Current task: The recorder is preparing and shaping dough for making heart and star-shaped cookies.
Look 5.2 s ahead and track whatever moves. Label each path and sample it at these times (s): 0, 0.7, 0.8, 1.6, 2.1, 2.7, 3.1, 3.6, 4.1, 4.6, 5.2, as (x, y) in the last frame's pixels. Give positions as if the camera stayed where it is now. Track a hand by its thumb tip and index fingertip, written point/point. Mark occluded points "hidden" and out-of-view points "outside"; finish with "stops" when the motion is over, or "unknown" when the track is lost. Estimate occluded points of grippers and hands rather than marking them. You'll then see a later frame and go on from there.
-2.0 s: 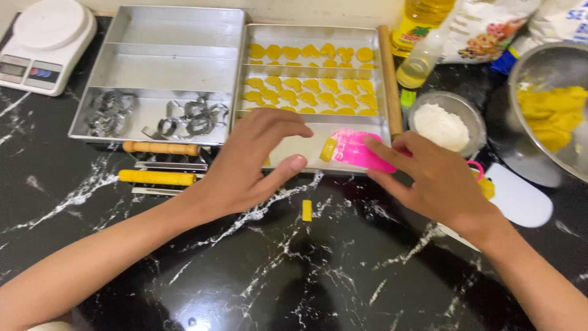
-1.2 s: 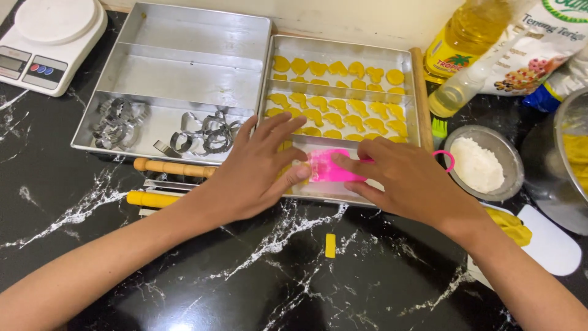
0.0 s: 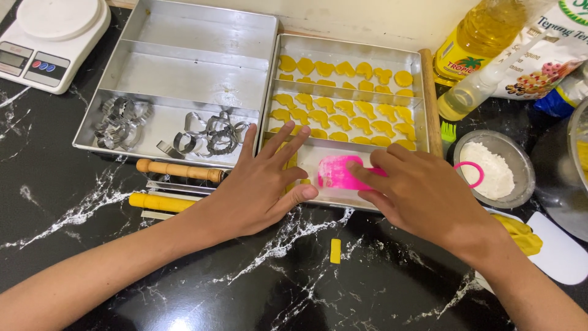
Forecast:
pink spatula: (364, 173) (353, 180) (358, 174) (351, 181) (349, 183) (347, 183) (347, 183) (347, 183) (360, 180) (399, 211) (401, 242)
small rectangular yellow dough piece: (306, 183) (305, 192) (305, 192) hidden hidden (295, 192) (295, 192) (295, 192) hidden hidden (310, 194)
left hand: (315, 193)/(300, 183) (310, 185)/(298, 184) (310, 185)/(297, 183) (311, 188)/(296, 189) (310, 186)/(293, 190) (305, 181)/(288, 181) (304, 178)/(287, 178) (305, 179)/(288, 179) (311, 188)/(296, 186) (329, 228)/(326, 196) (330, 268)/(352, 215)
right hand: (366, 197)/(350, 166) (352, 203)/(342, 179) (357, 198)/(344, 168) (348, 202)/(337, 173) (351, 204)/(341, 183) (354, 205)/(335, 179) (354, 204)/(335, 177) (355, 204)/(338, 178) (375, 203)/(345, 168) (420, 238)/(397, 201) (407, 247)/(412, 230)

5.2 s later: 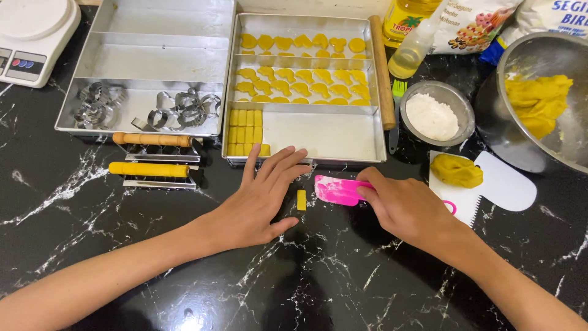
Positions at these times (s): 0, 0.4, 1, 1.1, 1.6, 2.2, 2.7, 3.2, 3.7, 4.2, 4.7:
pink spatula: (356, 192) (350, 188) (347, 181) (346, 180) (341, 181) (337, 193) (342, 188) (356, 172) (364, 142) (328, 120) (306, 124)
small rectangular yellow dough piece: (301, 200) (301, 200) (301, 200) (301, 200) (301, 200) (301, 203) (304, 199) (314, 177) (318, 142) (281, 126) (268, 123)
left hand: (295, 222)/(307, 168) (291, 214)/(307, 160) (292, 214)/(294, 173) (292, 215)/(294, 172) (292, 212)/(293, 169) (294, 212)/(288, 164) (296, 214)/(291, 164) (277, 153)/(280, 134) (280, 132)/(283, 117) (268, 114)/(274, 106) (265, 138)/(270, 134)
right hand: (361, 195)/(366, 182) (350, 186)/(360, 170) (346, 181)/(352, 171) (346, 182)/(351, 172) (342, 182)/(346, 174) (336, 197)/(341, 186) (341, 211)/(343, 179) (356, 194)/(362, 156) (364, 162)/(370, 129) (319, 140)/(316, 111) (306, 139)/(291, 111)

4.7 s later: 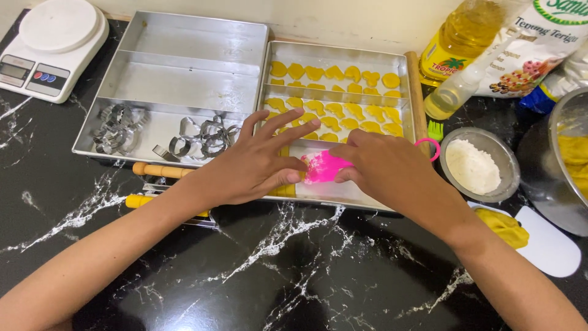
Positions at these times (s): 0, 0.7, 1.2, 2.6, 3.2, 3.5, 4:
left hand: (301, 181)/(302, 171) (301, 180)/(301, 175) (301, 183)/(294, 177) (298, 178)/(285, 170) stops
right hand: (340, 180)/(326, 148) (342, 171)/(338, 153) (343, 170)/(336, 154) (338, 173)/(326, 155) (332, 179)/(325, 154) (335, 178)/(324, 159) (344, 173)/(341, 156)

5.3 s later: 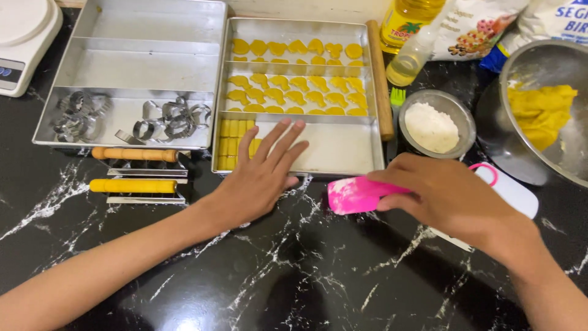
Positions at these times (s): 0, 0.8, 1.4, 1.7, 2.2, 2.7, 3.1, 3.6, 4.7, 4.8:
pink spatula: (372, 191) (368, 206) (349, 204) (365, 213) (357, 203) (351, 192) (343, 188) (350, 192) stops
left hand: (295, 179)/(302, 142) (300, 181)/(309, 148) (293, 179)/(299, 158) (293, 178)/(300, 159) (290, 175)/(297, 156) (292, 177)/(299, 159) (295, 179)/(302, 160) (296, 181)/(304, 169) (294, 178)/(302, 165) (295, 177)/(301, 164)
right hand: (376, 208)/(365, 175) (370, 214)/(361, 198) (358, 213)/(347, 200) (376, 221)/(357, 204) (362, 204)/(369, 204) (342, 193)/(355, 191) (335, 189)/(345, 186) (342, 191)/(358, 192) (385, 211)/(341, 182) (385, 213)/(342, 181)

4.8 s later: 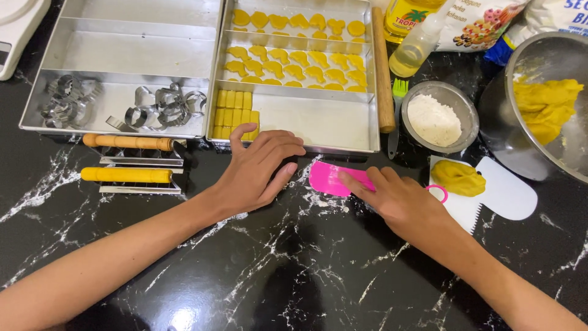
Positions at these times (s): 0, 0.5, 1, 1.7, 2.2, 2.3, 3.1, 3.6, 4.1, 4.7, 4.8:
pink spatula: (350, 182) (353, 185) (356, 180) (366, 182) (387, 196) (385, 202) (374, 201) (369, 181) (381, 181) stops
right hand: (385, 204)/(342, 170) (386, 206)/(346, 169) (385, 199)/(347, 167) (364, 181)/(374, 181) (378, 192)/(403, 192) (377, 197)/(409, 198) (390, 215)/(386, 202) (367, 183)/(381, 198) (384, 180)/(399, 185) (397, 192)/(389, 179) (404, 190)/(370, 162)

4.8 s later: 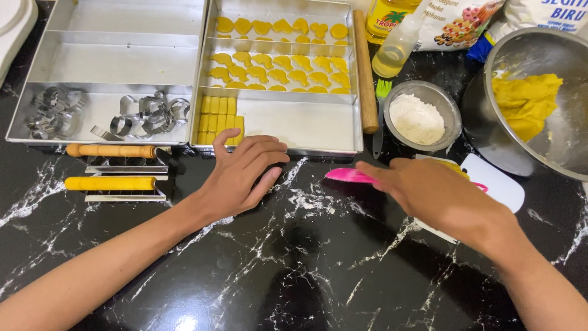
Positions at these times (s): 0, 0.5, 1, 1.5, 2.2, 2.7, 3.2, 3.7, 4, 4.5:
pink spatula: (367, 177) (366, 192) (410, 184) (397, 187) (363, 204) (375, 182) (336, 173) (339, 153) (323, 151) (297, 151)
left hand: (277, 171)/(284, 161) (277, 170)/(284, 160) (277, 173)/(284, 163) (279, 174)/(284, 165) (281, 174)/(286, 166) (281, 176)/(287, 167) (275, 168)/(281, 158) (266, 157)/(272, 148) (265, 156)/(271, 147) (236, 157)/(242, 148)
right hand: (390, 187)/(357, 161) (392, 208)/(353, 175) (415, 181)/(438, 187) (393, 184)/(409, 176) (354, 198)/(379, 199) (361, 178)/(387, 177) (319, 180)/(339, 167) (326, 154)/(348, 148) (313, 153)/(324, 138) (281, 162)/(294, 138)

